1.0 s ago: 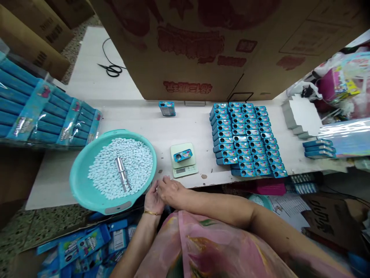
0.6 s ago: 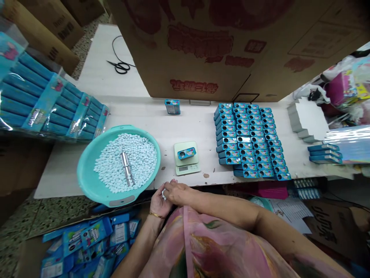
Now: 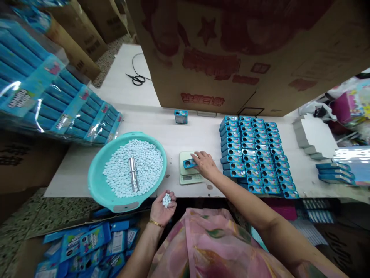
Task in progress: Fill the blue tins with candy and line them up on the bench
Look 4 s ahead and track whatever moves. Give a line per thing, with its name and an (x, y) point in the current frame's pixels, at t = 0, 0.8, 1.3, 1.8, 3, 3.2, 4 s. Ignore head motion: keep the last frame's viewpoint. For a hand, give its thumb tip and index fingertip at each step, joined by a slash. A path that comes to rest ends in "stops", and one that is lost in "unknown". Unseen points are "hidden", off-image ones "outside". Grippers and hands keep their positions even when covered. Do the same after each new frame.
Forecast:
blue candy tin: (190, 164) (179, 123) stops
blue candy tin: (235, 174) (235, 174) (222, 176) (189, 164) stops
handful of pale blue candies: (166, 201) (164, 200) (172, 195) (164, 201) (173, 209) (174, 210) (171, 197)
left hand: (168, 192)/(169, 193) (167, 194)/(167, 192) (175, 189)/(175, 189) (167, 194)/(167, 193) (176, 197)/(177, 198) (176, 199)/(179, 200) (171, 189)/(175, 183)
right hand: (195, 167)/(191, 158) (237, 159)/(234, 155) (225, 179)/(222, 179) (197, 166)/(191, 163) (179, 208)/(177, 206) (179, 207)/(177, 206) (189, 164)/(184, 164)

